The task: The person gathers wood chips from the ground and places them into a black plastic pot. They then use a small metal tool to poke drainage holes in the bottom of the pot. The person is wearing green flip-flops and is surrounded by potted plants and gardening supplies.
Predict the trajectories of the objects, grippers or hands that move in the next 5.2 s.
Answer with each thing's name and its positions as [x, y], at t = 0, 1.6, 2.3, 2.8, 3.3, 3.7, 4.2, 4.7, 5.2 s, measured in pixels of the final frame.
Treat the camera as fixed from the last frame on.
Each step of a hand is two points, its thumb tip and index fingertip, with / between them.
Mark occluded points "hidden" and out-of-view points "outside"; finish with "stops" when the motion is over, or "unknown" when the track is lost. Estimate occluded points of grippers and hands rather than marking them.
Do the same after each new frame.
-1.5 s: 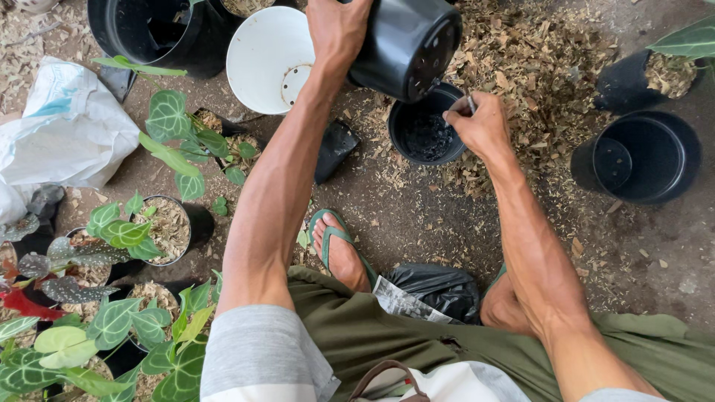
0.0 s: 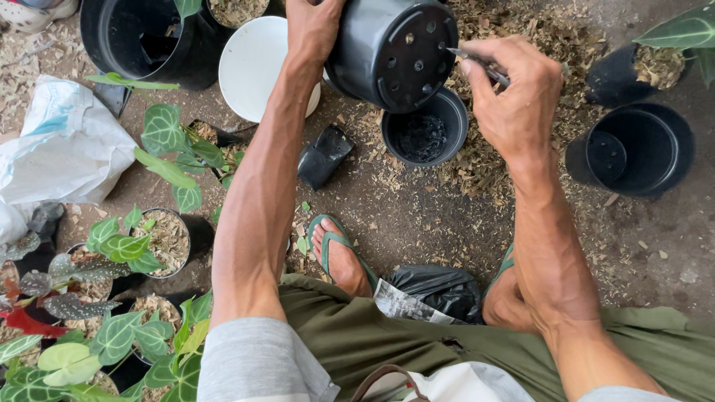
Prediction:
black plastic pot with drainage holes: [389, 51] [393, 63] [391, 60] [407, 52] [416, 69] [404, 60] stops
small metal tool: [478, 64] [488, 73] [476, 81] [487, 71] [506, 69] [481, 86] [477, 84] [476, 87] [473, 94]
left hand: outside/[339, 0] outside/[349, 10] outside/[347, 0] outside [388, 24]/[386, 19] [390, 43]/[387, 24] [386, 8]/[384, 16] [382, 17]/[378, 17] [379, 20]/[377, 20]
right hand: [470, 59]/[467, 47] [471, 69]/[470, 66] [463, 76]/[459, 72] [469, 66]/[466, 58] [482, 68]/[481, 61] [460, 87]/[457, 77] [461, 80]/[462, 75] [456, 80]/[457, 77] [452, 83]/[453, 80]

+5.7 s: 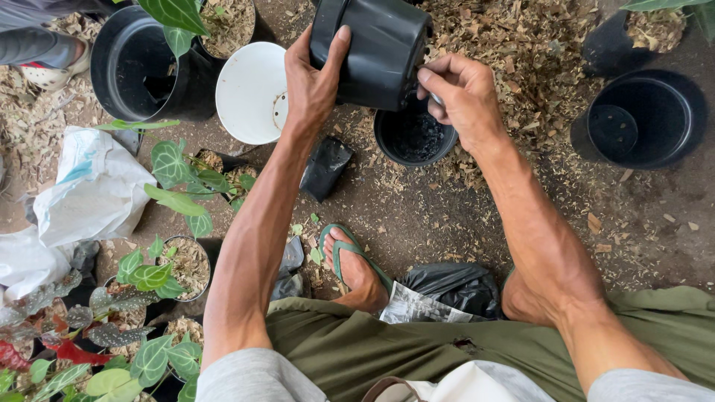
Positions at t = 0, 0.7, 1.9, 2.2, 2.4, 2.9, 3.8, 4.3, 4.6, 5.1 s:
black plastic pot with drainage holes: [373, 51] [375, 67] [357, 72] [360, 75] [363, 75] [361, 75] [368, 67] [370, 63] [377, 70] [387, 71]
small metal tool: [436, 95] [439, 75] [444, 69] [441, 77] [438, 78] [441, 82] [445, 73] [439, 96] [453, 86] [472, 55]
left hand: [344, 34]/[345, 22] [341, 41]/[343, 40] [320, 27]/[322, 46] [333, 23]/[331, 38] [345, 19]/[339, 31] [345, 24]/[341, 30] [330, 25]/[333, 29] [331, 26]/[334, 29] [335, 28]/[342, 37] [328, 31]/[359, 39]
right hand: [423, 76]/[423, 78] [411, 79]/[418, 75] [423, 65]/[421, 55] [422, 71]/[420, 64] [426, 73]/[426, 70] [426, 94]/[424, 89] [422, 73]/[421, 71] [425, 72]/[424, 77] [433, 68]/[433, 69] [442, 55]/[448, 56]

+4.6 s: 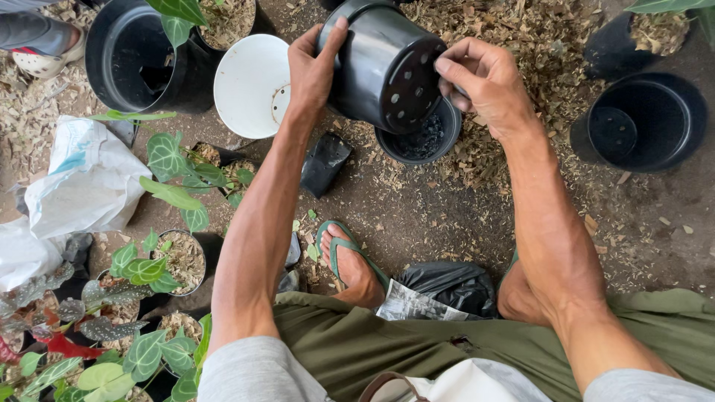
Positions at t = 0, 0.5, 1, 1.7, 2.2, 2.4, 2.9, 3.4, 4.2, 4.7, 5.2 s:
black plastic pot with drainage holes: [382, 68] [392, 70] [385, 80] [369, 70] [377, 73] [377, 74] [373, 81] [371, 100] [368, 113] [367, 108] [369, 102]
small metal tool: [459, 86] [478, 56] [464, 62] [454, 67] [451, 65] [452, 68] [448, 77] [443, 94] [434, 113] [432, 120] [437, 131]
left hand: [342, 25]/[349, 35] [335, 28]/[365, 37] [349, 26]/[349, 44] [331, 11]/[332, 39] [334, 12]/[336, 41] [335, 14]/[334, 45] [340, 21]/[333, 50] [342, 45]/[318, 60] [350, 61]/[334, 79] [348, 56]/[334, 74] [356, 57]/[339, 62]
right hand: [439, 67]/[439, 69] [449, 55]/[454, 56] [429, 60]/[442, 64] [432, 66]/[430, 56] [431, 62]/[430, 58] [430, 69]/[429, 63] [426, 81]/[425, 76] [420, 93]/[418, 88] [422, 111]/[419, 109] stops

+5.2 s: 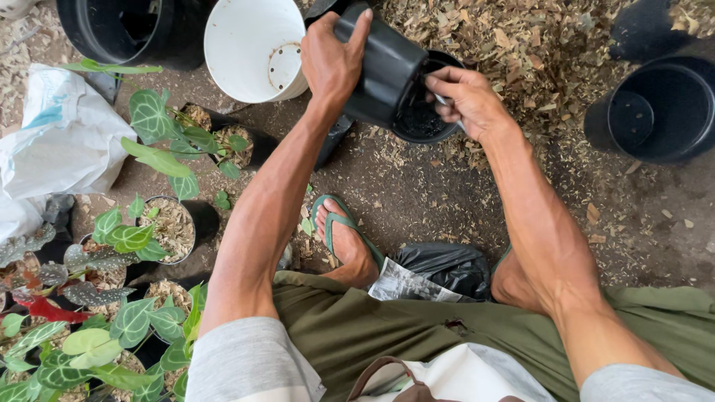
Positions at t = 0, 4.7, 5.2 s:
black plastic pot with drainage holes: [377, 70] outside outside
small metal tool: [448, 108] outside outside
left hand: [367, 17]/[347, 21] outside outside
right hand: [428, 84]/[428, 85] outside outside

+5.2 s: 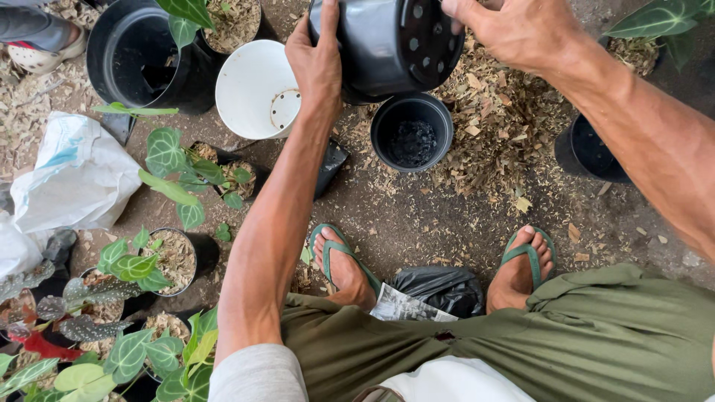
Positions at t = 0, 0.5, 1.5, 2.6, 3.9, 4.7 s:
black plastic pot with drainage holes: [391, 41] [388, 65] [390, 60] [370, 72] [386, 83] [381, 86]
small metal tool: [475, 18] [467, 32] hidden [456, 30] [443, 70] [436, 74]
left hand: [329, 6]/[340, 21] [353, 26]/[361, 33] [370, 36]/[376, 40] [309, 25]/[362, 36] [369, 51]/[367, 44] [360, 50]/[362, 51]
right hand: [452, 2]/[454, 18] [443, 34]/[441, 34] [449, 39]/[443, 36] [429, 55]/[431, 43] [437, 74]/[444, 72] [429, 78]/[436, 86]

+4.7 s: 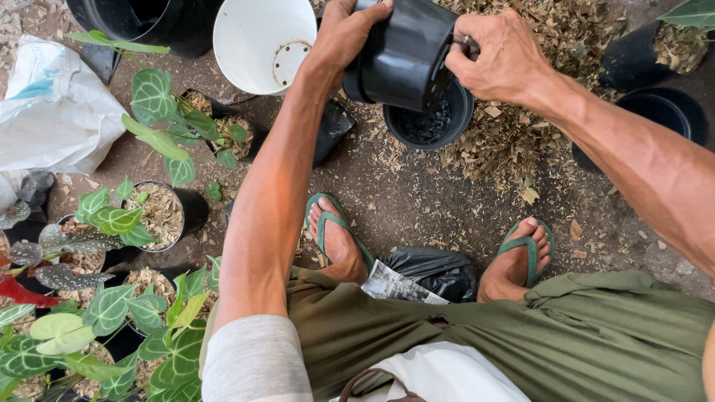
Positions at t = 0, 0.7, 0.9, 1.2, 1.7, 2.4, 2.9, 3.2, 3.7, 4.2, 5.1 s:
black plastic pot with drainage holes: [402, 53] [381, 38] [382, 39] [391, 31] [400, 35] [400, 34] [402, 40] [403, 41] [408, 32] [406, 36] [402, 42]
small metal tool: [467, 46] [466, 55] [476, 14] outside hidden hidden [491, 23] [491, 26] [486, 18] [506, 27] [494, 42]
left hand: [386, 8]/[386, 10] outside/[325, 8] outside outside outside outside outside outside outside outside outside
right hand: [459, 50]/[465, 60] [466, 63]/[455, 58] [486, 21]/[468, 24] [484, 7]/outside outside outside/[487, 2] [482, 32]/[481, 23] [475, 28]/[470, 27] [485, 18]/[484, 13] [484, 29]/[481, 21] [472, 41]/[470, 38]

